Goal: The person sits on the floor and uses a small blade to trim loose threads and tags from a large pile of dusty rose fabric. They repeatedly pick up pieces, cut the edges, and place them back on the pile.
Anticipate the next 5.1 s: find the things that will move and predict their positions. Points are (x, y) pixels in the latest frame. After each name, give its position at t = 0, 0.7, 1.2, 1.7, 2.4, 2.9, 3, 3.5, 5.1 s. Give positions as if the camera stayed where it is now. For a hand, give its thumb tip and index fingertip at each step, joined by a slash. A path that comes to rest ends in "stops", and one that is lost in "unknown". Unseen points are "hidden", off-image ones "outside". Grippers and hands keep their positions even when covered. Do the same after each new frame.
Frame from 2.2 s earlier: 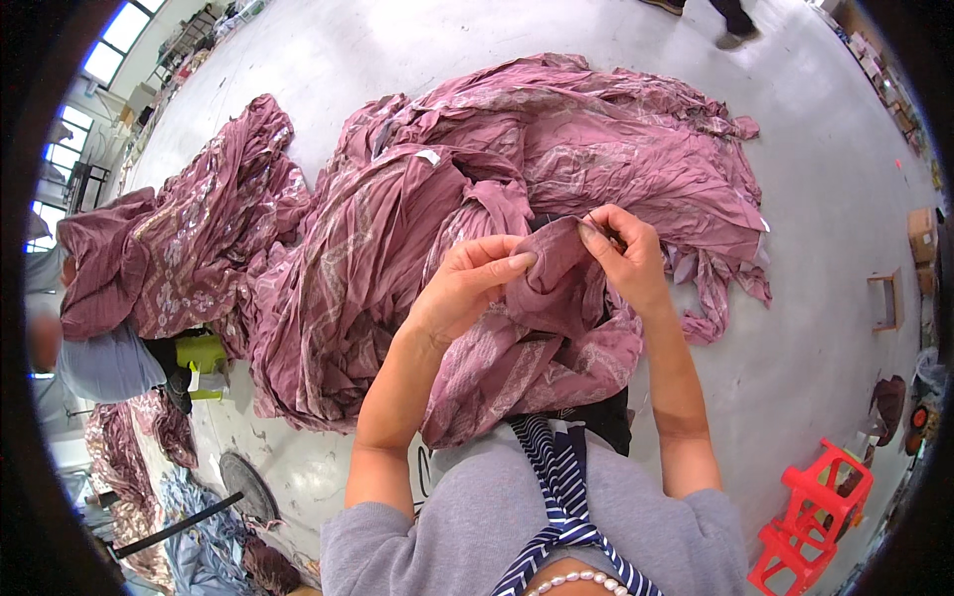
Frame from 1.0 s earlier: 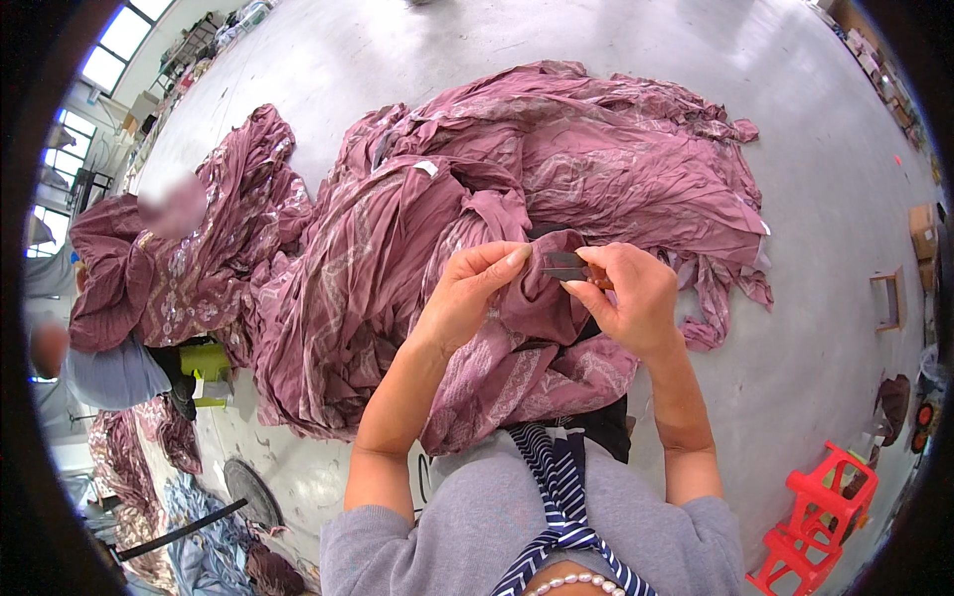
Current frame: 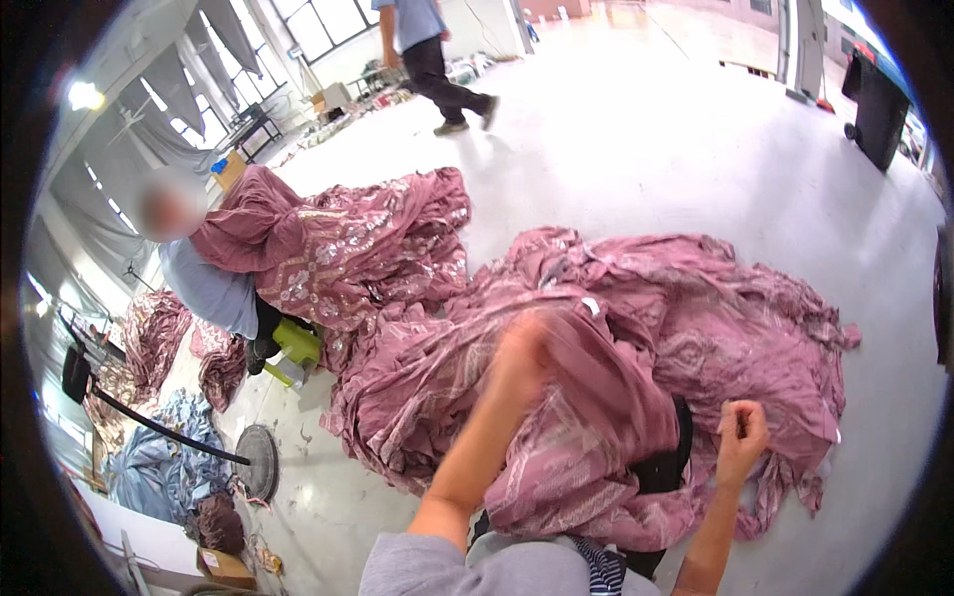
small black thread snips: (741, 425) (667, 487) (653, 470) (616, 511) (647, 443) (581, 499) (604, 486) (653, 436) hidden
dusty rose patterned garment: (574, 440) (570, 464) (571, 449) (572, 439) (563, 445) (558, 420) (555, 419) (565, 416) (571, 410)
left hand: (534, 326)/(541, 322) (585, 448)/(590, 421) (562, 421)/(553, 417) (558, 412)/(545, 395) (576, 421)/(579, 399) (599, 424)/(600, 406) (601, 434)/(608, 399) (607, 455)/(623, 403) (591, 459)/(621, 412)
right hand: (727, 405)/(729, 414) (656, 490)/(663, 477) (643, 470)/(647, 469) (631, 505)/(624, 493) (656, 432)/(656, 425) (590, 494)/(593, 485) (606, 477)/(611, 462) (622, 431)/(629, 428) (663, 420)/(663, 413)

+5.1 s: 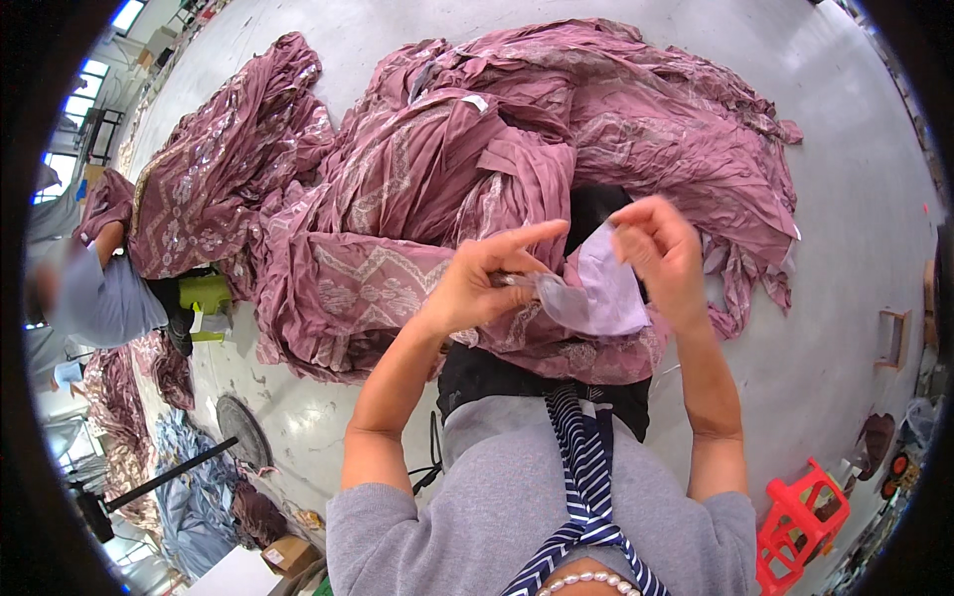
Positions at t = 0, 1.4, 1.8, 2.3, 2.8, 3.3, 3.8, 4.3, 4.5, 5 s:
small black thread snips: hidden (606, 154) (557, 237) (557, 235) (541, 258) (557, 243) (561, 257) (549, 259) (573, 242) (623, 203)
dusty rose patterned garment: (484, 238) (511, 265) (500, 279) (502, 279) (496, 285) (495, 287) (489, 277) stops
left hand: (533, 295)/(555, 224) (506, 206)/(522, 204) (497, 206)/(511, 202) (504, 206)/(516, 205) (506, 204)/(518, 205) (501, 208)/(514, 204) (473, 220)/(497, 207) (474, 222)/(498, 205) (468, 222)/(492, 206) (462, 224)/(490, 209)
right hand: (617, 227)/(614, 217) (610, 160)/(623, 144) (559, 252)/(581, 237) (559, 249)/(580, 235) (548, 274)/(566, 252) (560, 261)/(579, 237) (559, 271)/(577, 253) (551, 270)/(568, 255) (566, 251)/(579, 238) (598, 197)/(599, 217)

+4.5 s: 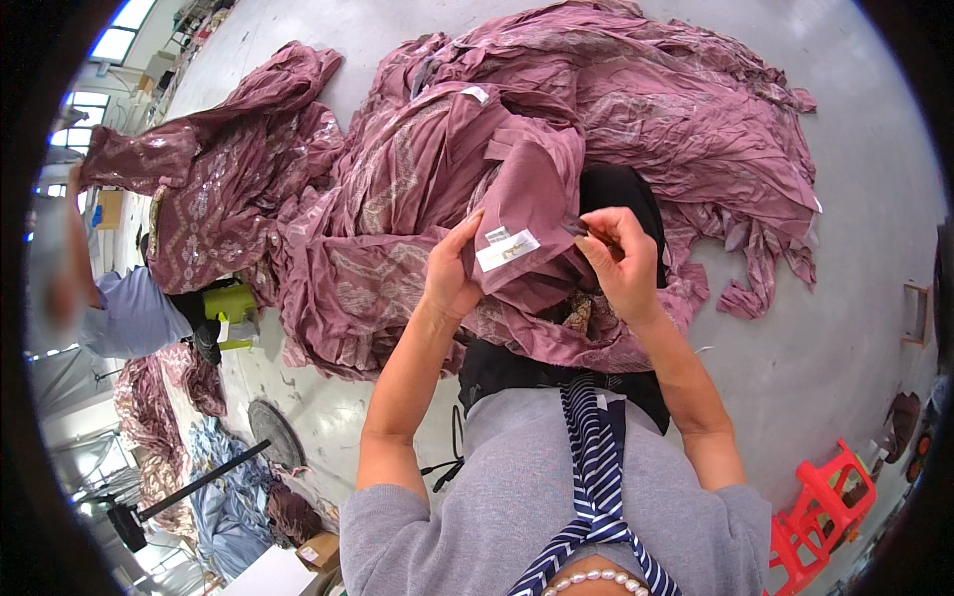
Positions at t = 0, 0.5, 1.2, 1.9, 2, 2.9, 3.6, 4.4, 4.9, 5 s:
small black thread snips: (581, 229) (630, 185) (568, 276) (546, 314) (567, 288) (553, 260) (563, 255) (563, 259) (575, 266) (559, 271)
dusty rose patterned garment: (499, 268) (499, 267) (482, 268) (491, 283) (498, 262) (492, 243) (492, 236) (496, 234) stops
left hand: (475, 215)/(499, 198) (469, 219)/(497, 201) (411, 231)/(416, 220) (514, 276)/(511, 270) (506, 284)/(506, 283) (516, 291)/(508, 295) (517, 288)/(510, 288) (518, 289)/(516, 286) (523, 281)/(513, 284) (534, 287)/(526, 263)
right hand: (574, 239)/(587, 225) (603, 181)/(606, 202) (550, 284)/(560, 278) (558, 305)/(556, 294) (568, 288)/(572, 268) (555, 268)/(577, 255) (565, 272)/(583, 252) (563, 275)/(586, 255) (554, 292)/(557, 241) (550, 285)/(549, 257)

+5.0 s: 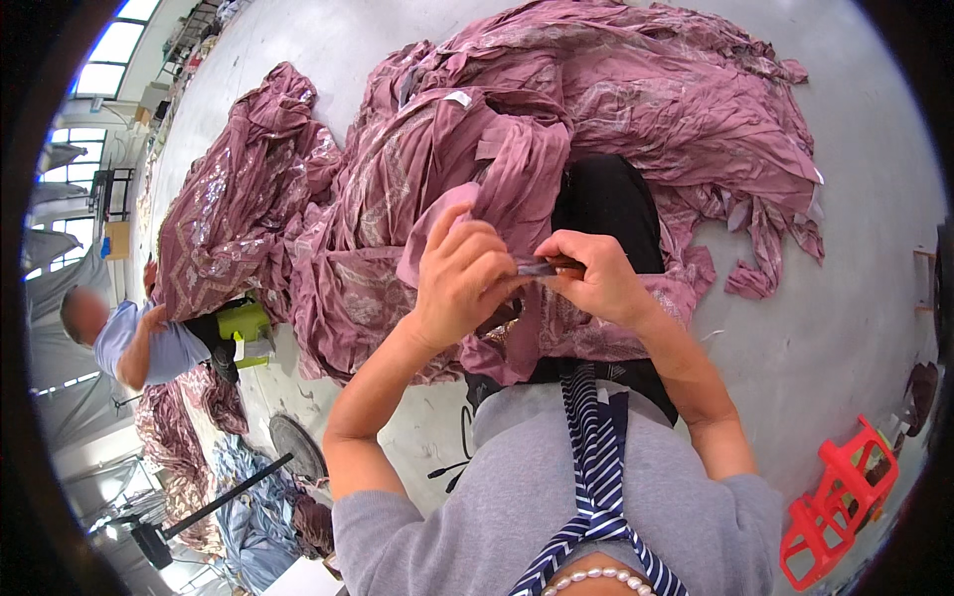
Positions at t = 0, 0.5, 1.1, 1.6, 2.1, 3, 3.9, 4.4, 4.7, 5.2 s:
small black thread snips: (549, 265) (548, 285) (548, 306) (622, 270) (689, 237) hidden (659, 266) (624, 253) (630, 244) (630, 248)
dusty rose patterned garment: (484, 231) (448, 268) (470, 235) (491, 235) (485, 223) (473, 246) (468, 246) stops
left hand: (523, 283)/(512, 260) (308, 356)/(334, 327) (389, 227)/(363, 197) (634, 287)/(646, 249) (534, 192)/(534, 193) (584, 237)/(582, 221) (599, 252)/(580, 243) (589, 243)/(567, 237) (592, 247)/(574, 242) (550, 231)/(548, 229)
right hand: (540, 280)/(537, 252) (589, 325)/(586, 237) (559, 300)/(559, 286) (678, 281)/(686, 279) (663, 245)/(661, 245) (622, 266)/(638, 233) (622, 257)/(630, 252) (623, 260)/(637, 249) (631, 253)/(642, 245) (633, 259)/(644, 246)

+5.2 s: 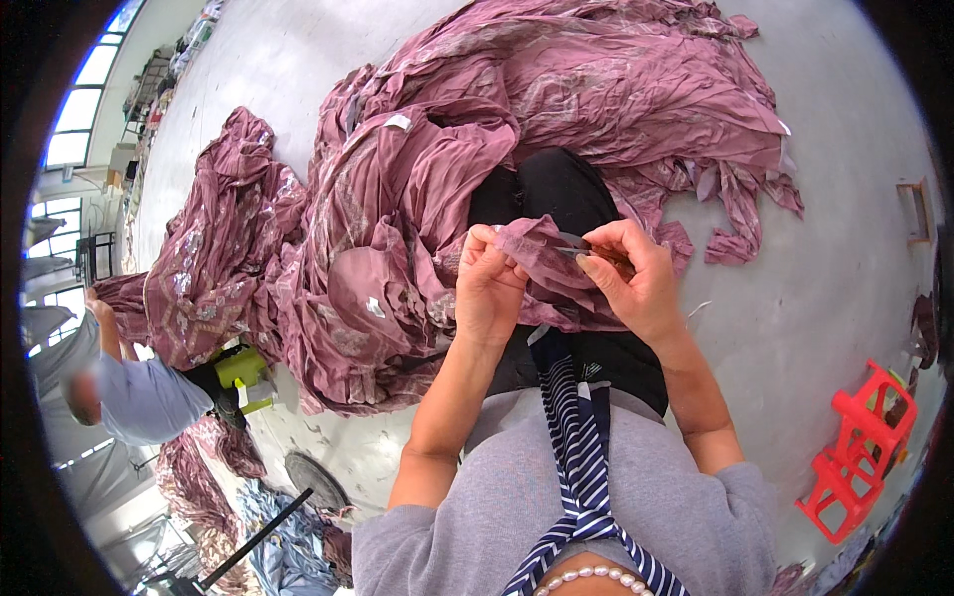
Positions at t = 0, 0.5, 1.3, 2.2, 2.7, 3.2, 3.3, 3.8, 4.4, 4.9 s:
small black thread snips: (578, 246) (579, 232) (623, 201) (611, 212) (587, 236) (582, 239) (580, 239) (589, 229) hidden hidden
dusty rose patterned garment: (414, 268) (413, 270) (421, 270) (422, 265) (422, 267) (422, 267) (423, 267) (420, 269) (416, 267) (385, 243)
left hand: (495, 243)/(493, 241) (502, 243)/(496, 244) (513, 245)/(532, 234) (528, 224)/(549, 227) (526, 226)/(545, 230) (537, 235)/(555, 242) (536, 238)/(553, 243) (523, 237)/(541, 232) (326, 239)/(339, 228) (430, 243)/(424, 204)
right hand: (582, 257)/(594, 241) (576, 254)/(596, 226) (600, 202)/(608, 223) (600, 211)/(613, 196) (591, 253)/(607, 223) (586, 256)/(600, 229) (586, 256)/(600, 231) (596, 242)/(608, 221) (654, 195)/(656, 185) (627, 207)/(626, 207)

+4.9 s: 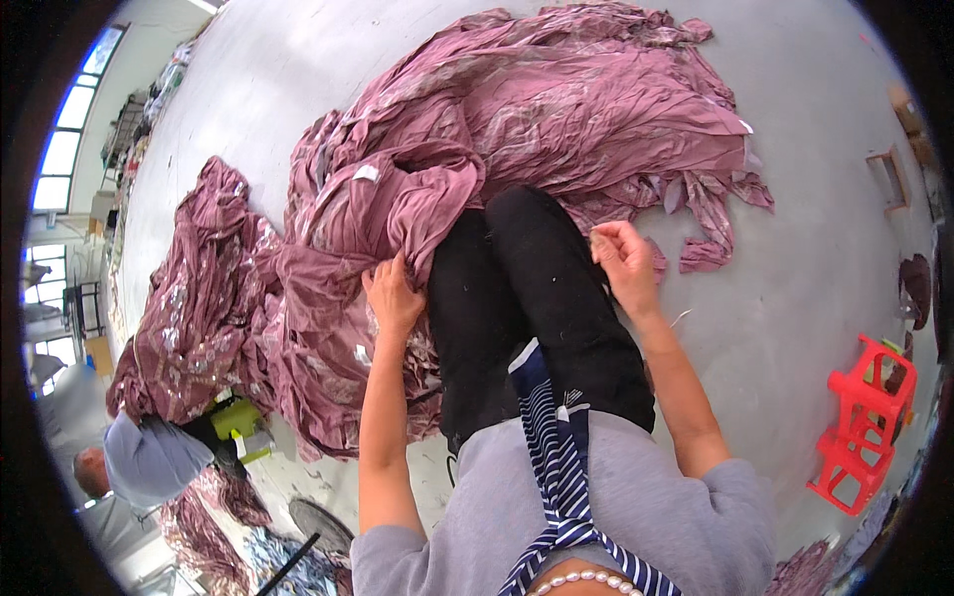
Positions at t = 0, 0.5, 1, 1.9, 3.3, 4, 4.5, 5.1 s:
small black thread snips: hidden (671, 234) (649, 218) (605, 188) (638, 268) (556, 345) (535, 343) (536, 219)
dusty rose patterned garment: (365, 291) (325, 309) (342, 307) (328, 344) stops
dusty rose patterned garment: (581, 131) (581, 131) (578, 128) (580, 73) (471, 282) (385, 353) (378, 351) (413, 323)
left hand: (408, 287)/(399, 249) (205, 419)/(195, 416) (323, 417)/(307, 402) (369, 343)/(368, 337) (364, 352)/(360, 348) (441, 337)/(425, 339) (361, 342)/(368, 324) (367, 311)/(353, 303)
right hand: (593, 236)/(593, 235) (665, 233)/(669, 240) (578, 213)/(586, 226) (607, 196)/(609, 192) (613, 271)/(609, 272) (560, 348)/(557, 335) (527, 362)/(532, 329) (516, 239)/(519, 243)

